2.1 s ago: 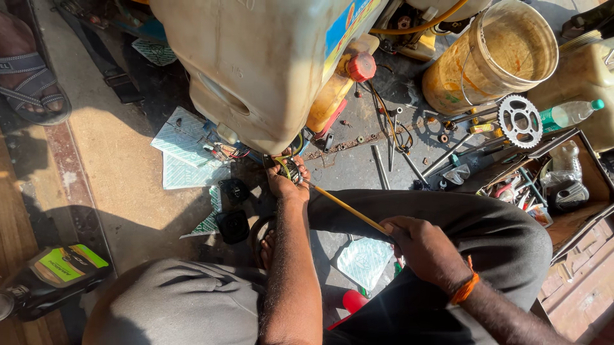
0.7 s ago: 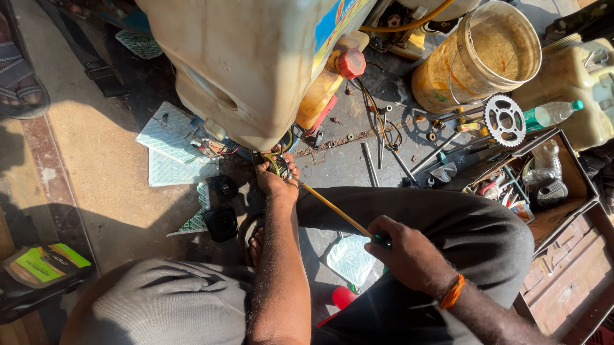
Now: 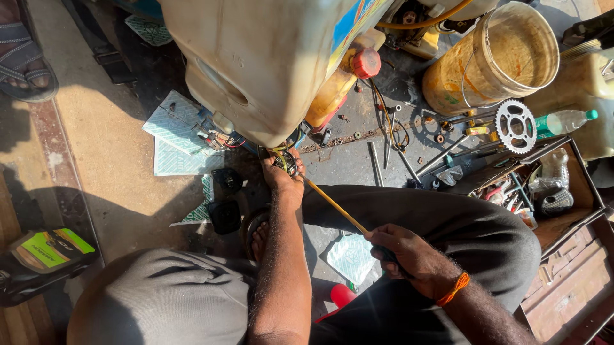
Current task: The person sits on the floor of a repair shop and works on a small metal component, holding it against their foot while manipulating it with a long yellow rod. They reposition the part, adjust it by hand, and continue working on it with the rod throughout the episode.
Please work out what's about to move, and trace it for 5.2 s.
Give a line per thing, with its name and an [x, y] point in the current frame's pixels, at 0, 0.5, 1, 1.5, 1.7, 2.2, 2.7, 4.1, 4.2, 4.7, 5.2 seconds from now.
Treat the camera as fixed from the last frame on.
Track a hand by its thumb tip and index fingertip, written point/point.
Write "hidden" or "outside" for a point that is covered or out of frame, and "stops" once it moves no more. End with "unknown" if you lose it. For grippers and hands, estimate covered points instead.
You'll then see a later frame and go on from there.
long screwdriver with yellow shaft and green handle: [353, 221] [345, 222] [343, 228] [341, 223] [341, 222] [354, 222] [366, 221] [356, 226] [363, 216] [361, 224] [359, 224]
right hand: [369, 236]/[366, 238] [360, 237]/[355, 223] [364, 259]/[360, 240] [366, 256]/[361, 235] [364, 255]/[360, 231] [377, 245]/[377, 240] [384, 234]/[385, 228] [382, 235]/[380, 231] [383, 235]/[384, 225] [380, 234]/[376, 241] [378, 242]/[378, 242]

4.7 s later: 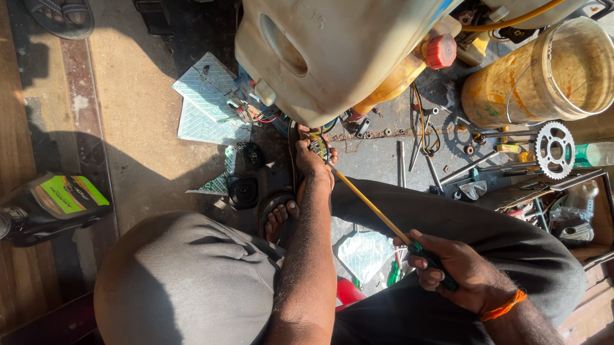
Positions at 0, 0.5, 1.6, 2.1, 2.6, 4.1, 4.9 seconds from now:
long screwdriver with yellow shaft and green handle: [389, 223] [386, 223] [386, 222] [391, 219] [382, 212] [419, 228] [392, 170]
small metal carburetor with fuel hoses: [319, 147] [320, 149] [318, 147] [319, 147] [317, 149] [307, 141] [300, 150]
left hand: [306, 140]/[322, 139] [307, 140]/[323, 138] [306, 139]/[323, 138] [305, 139]/[323, 139] [305, 141]/[319, 139] [294, 128]/[309, 128] [300, 147]/[311, 154]
right hand: [409, 237]/[401, 244] [404, 245]/[403, 245] [412, 240]/[406, 233] [409, 239]/[402, 237] [402, 241]/[397, 213] [441, 248]/[416, 244] [348, 162]/[355, 160]

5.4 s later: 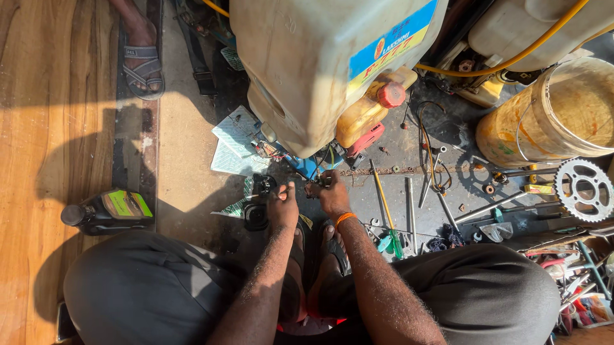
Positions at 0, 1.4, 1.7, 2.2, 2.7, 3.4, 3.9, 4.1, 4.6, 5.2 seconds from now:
small metal carburetor with fuel hoses: [323, 181] [303, 187] [303, 191] [302, 192] [301, 195] [301, 194] [304, 196] [305, 196] [301, 195] [301, 193]
left hand: [289, 184]/[284, 189] [307, 182]/[308, 181] [306, 184]/[309, 184] [307, 185]/[306, 186] [307, 188]/[305, 189] [306, 186]/[304, 187] [309, 185]/[308, 189] [311, 186]/[309, 190] [308, 184]/[306, 187] [307, 182]/[304, 184]
right hand: [305, 185]/[320, 176] [388, 209]/[398, 198] [377, 216]/[389, 202] [370, 220]/[382, 204] [367, 224]/[380, 208] [363, 226]/[377, 209] stops

